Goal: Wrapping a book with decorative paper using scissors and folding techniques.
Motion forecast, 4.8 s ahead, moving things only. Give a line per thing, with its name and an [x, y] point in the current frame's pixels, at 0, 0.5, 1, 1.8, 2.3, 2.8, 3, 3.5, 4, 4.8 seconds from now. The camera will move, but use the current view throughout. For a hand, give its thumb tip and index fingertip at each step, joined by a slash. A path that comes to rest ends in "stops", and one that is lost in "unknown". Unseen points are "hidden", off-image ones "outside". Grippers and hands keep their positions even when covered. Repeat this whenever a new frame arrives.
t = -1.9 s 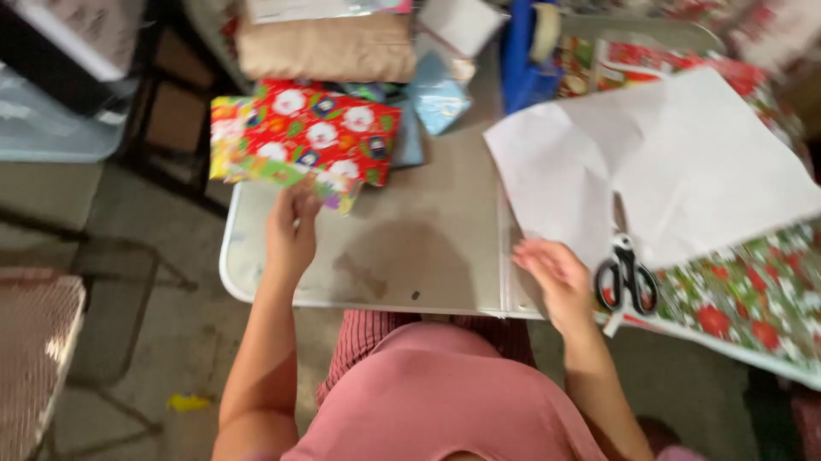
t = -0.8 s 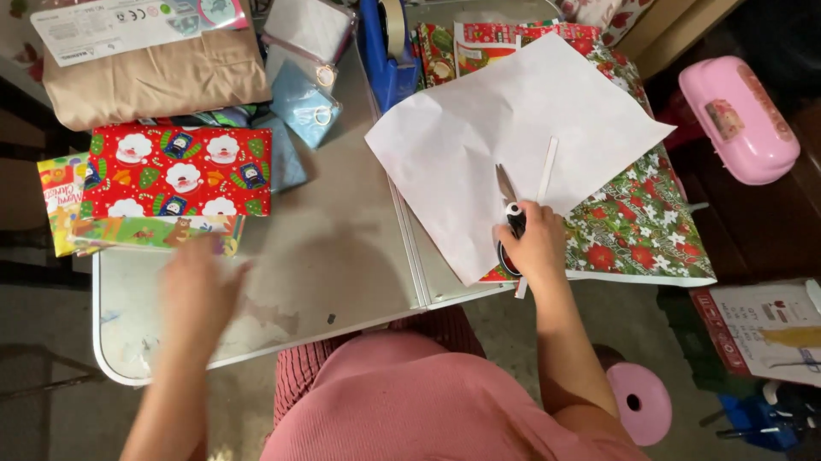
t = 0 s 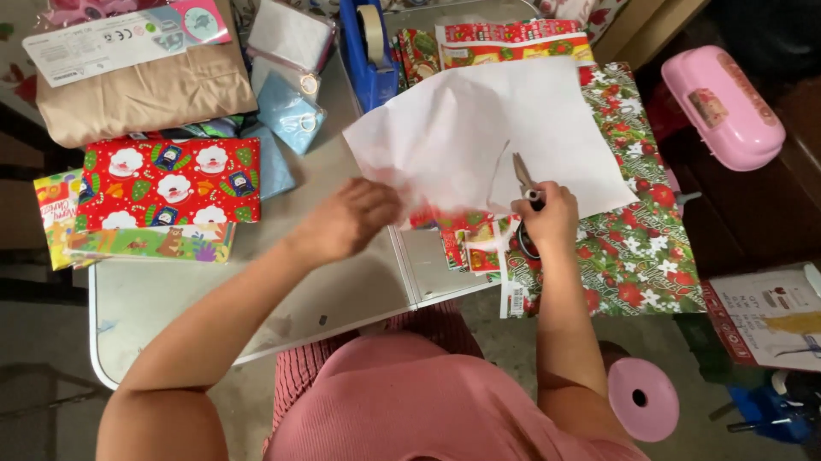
red Santa wrapping paper sheet with white back: [485, 141] [462, 161] [456, 164] [395, 200] [285, 157] [209, 128] [166, 269] [199, 175] [263, 185] [353, 213]
left hand: [393, 217]/[395, 214] [374, 237]/[380, 237] [363, 239]/[367, 229] [306, 267]/[316, 260] unknown
right hand: [519, 204]/[535, 192] [531, 193]/[543, 183] [532, 191]/[544, 183] [530, 180]/[547, 173] [507, 204]/[513, 184] [428, 134]/[439, 109] [383, 108]/[415, 48] [451, 147]/[386, 104] [466, 176]/[470, 161] [502, 234]/[506, 199]

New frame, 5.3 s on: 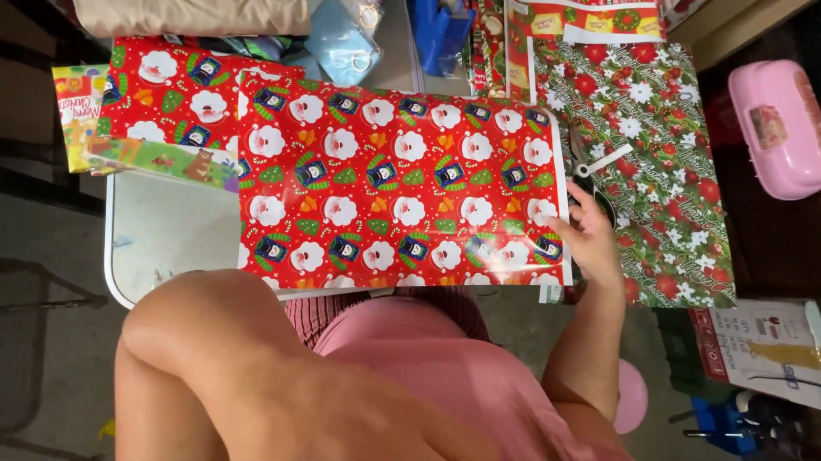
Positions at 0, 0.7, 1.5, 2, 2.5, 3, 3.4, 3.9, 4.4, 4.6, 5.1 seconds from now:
red Santa wrapping paper sheet with white back: [402, 190] [406, 192] [387, 184] stops
black-handled scissors: [586, 179] [586, 179] [588, 187] [604, 337] [579, 332] [574, 322] [572, 319] [572, 322] [573, 317] [575, 309] [574, 304]
right hand: [552, 220]/[571, 182] [550, 223]/[568, 182] [582, 217]/[600, 193] [603, 369]/[586, 328] [583, 350]/[556, 330] [576, 335]/[556, 322] [576, 334]/[555, 321] [570, 335]/[555, 324] [569, 327]/[557, 318] [571, 317]/[559, 311] [567, 314]/[559, 310]

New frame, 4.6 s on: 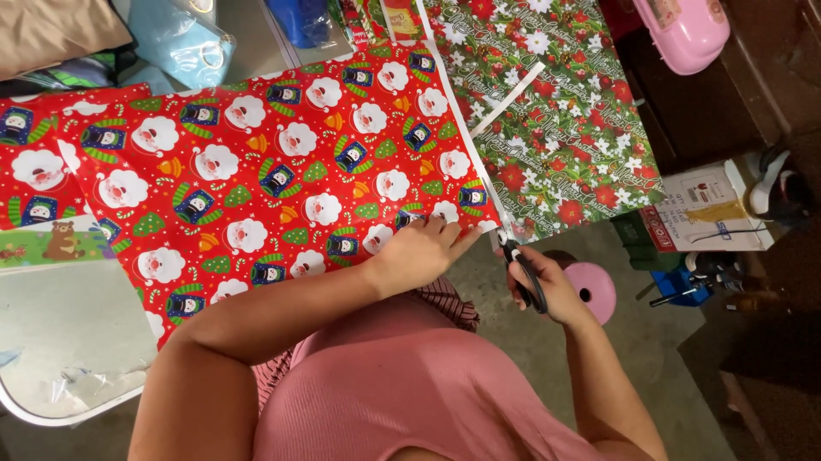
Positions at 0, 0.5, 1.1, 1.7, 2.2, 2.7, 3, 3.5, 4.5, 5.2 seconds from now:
red Santa wrapping paper sheet with white back: [285, 182] [285, 184] [284, 185] [282, 186] [281, 187] [283, 187] [283, 190] [291, 187] [320, 194] [315, 192]
black-handled scissors: [513, 254] [512, 249] [509, 244] [509, 243] [510, 240] [512, 243] [513, 238] [510, 238] [502, 240] [499, 247]
left hand: [450, 246]/[474, 230] [452, 246]/[478, 230] [453, 249]/[479, 233] [450, 248]/[479, 230] [449, 238]/[471, 223] [452, 243]/[475, 228] [454, 248]/[478, 232] [453, 198]/[454, 168] [398, 88]/[403, 73] [395, 83]/[395, 42]
right hand: [512, 263]/[501, 259] [508, 261]/[500, 258] [503, 257]/[507, 249] [504, 253]/[502, 240] [504, 252]/[506, 237] [504, 254]/[508, 240] [504, 242]/[504, 232] [501, 249]/[502, 237] [502, 259]/[497, 231] [493, 262]/[491, 235]

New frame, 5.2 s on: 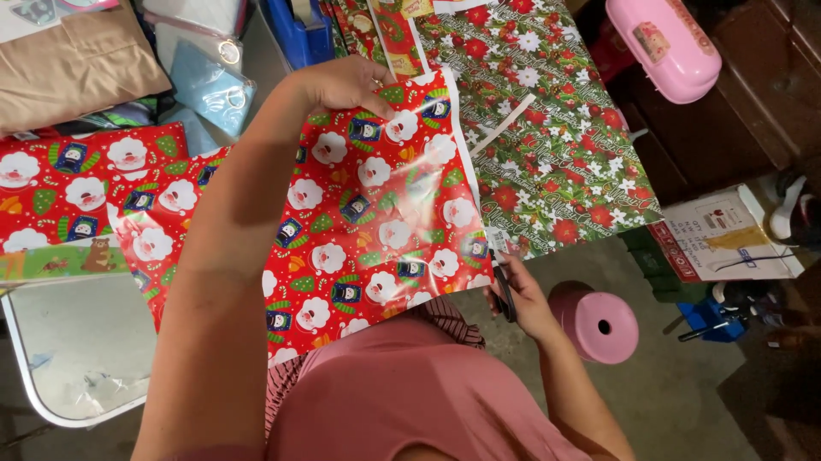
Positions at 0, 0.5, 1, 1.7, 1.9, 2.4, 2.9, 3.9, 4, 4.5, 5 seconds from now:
red Santa wrapping paper sheet with white back: [321, 215] [316, 216] [314, 216] [311, 220] [310, 220] [310, 222] [307, 223] [300, 227] stops
black-handled scissors: [498, 269] [492, 255] [486, 251] [480, 243] [480, 243] [477, 242] [476, 235] [470, 220] [470, 215] [466, 204] [462, 199]
left hand: [394, 118]/[396, 84] [387, 125]/[405, 116] [386, 123]/[405, 116] [386, 130]/[409, 120] [385, 127]/[409, 116] [389, 127]/[410, 113] [387, 129]/[407, 116] [389, 135]/[402, 111] stops
right hand: [492, 283]/[490, 257] [492, 271]/[488, 243] [485, 269]/[481, 241] [478, 260]/[474, 229] [475, 258]/[472, 229] [473, 261]/[473, 232] [471, 253]/[470, 224] [468, 235]/[463, 208] [468, 229]/[464, 203] [465, 216]/[460, 191] [457, 212]/[456, 187]

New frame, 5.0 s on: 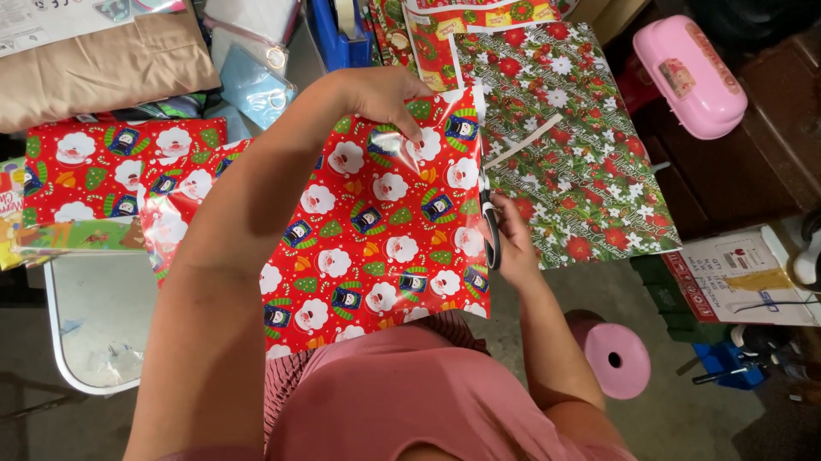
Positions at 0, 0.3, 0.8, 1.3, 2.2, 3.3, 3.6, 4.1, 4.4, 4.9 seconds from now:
red Santa wrapping paper sheet with white back: [330, 222] [329, 221] [332, 222] [330, 220] [317, 237] [205, 197] [108, 229] [186, 257] [206, 264] [217, 307]
black-handled scissors: [489, 211] [490, 200] [489, 191] [483, 185] [528, 158] [441, 212] [386, 224] stops
left hand: [422, 141]/[437, 122] [422, 143]/[438, 125] [424, 144]/[437, 127] [419, 142]/[434, 118] [278, 164]/[276, 138] [104, 130]/[99, 142] [216, 286]/[224, 288] [275, 355]/[272, 363] [271, 377]/[263, 383] [250, 439]/[240, 446]
right hand: [482, 223]/[483, 200] [486, 212]/[481, 190] [486, 205]/[481, 185] [475, 196]/[475, 176] [460, 153]/[485, 146] [475, 221]/[476, 199] [439, 216]/[451, 174] [343, 91]/[362, 83] [364, 79]/[372, 79] [352, 197]/[360, 166]

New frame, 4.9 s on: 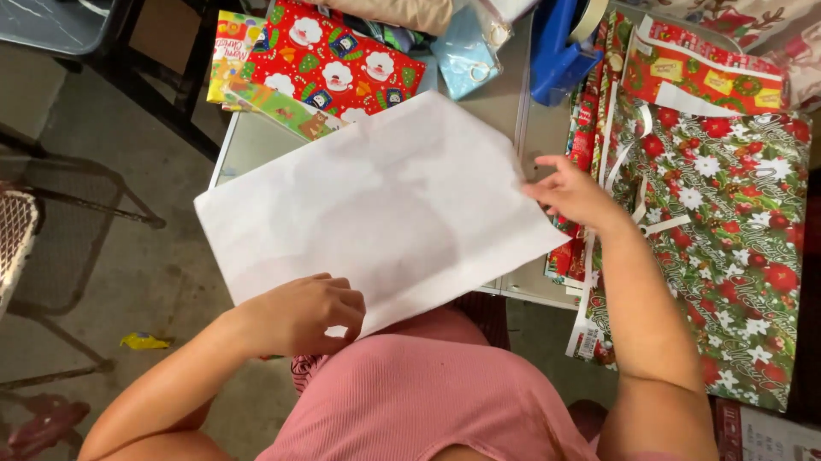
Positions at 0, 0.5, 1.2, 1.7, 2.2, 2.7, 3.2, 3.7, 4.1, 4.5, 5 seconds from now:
red Santa wrapping paper sheet with white back: [378, 218] [434, 216] [440, 217] [433, 206] [430, 215] [426, 205] [431, 206] [437, 207] [439, 203] [438, 163] [423, 169]
colorful Busy Book: [285, 113] [285, 113] [277, 99] outside [478, 100] [478, 215] [447, 208] [453, 216] [453, 216] [436, 179] [424, 191]
left hand: [353, 342]/[341, 342] [336, 300]/[334, 271] [274, 88]/[248, 104] outside/[56, 13] [390, 121]/[387, 116] [411, 211]/[420, 209] [422, 154]/[422, 134] [362, 169]/[335, 127] [311, 161]/[299, 139] [398, 28]/[387, 24] [354, 262]/[371, 214]
right hand: [524, 187]/[538, 163] [574, 224]/[580, 218] [579, 232]/[582, 241] [574, 230]/[574, 231] [567, 224]/[571, 225] [567, 226]/[567, 224] [574, 230]/[576, 230] [584, 242]/[586, 244] [584, 233]/[588, 247] [498, 286]/[497, 282] [534, 267]/[568, 218]

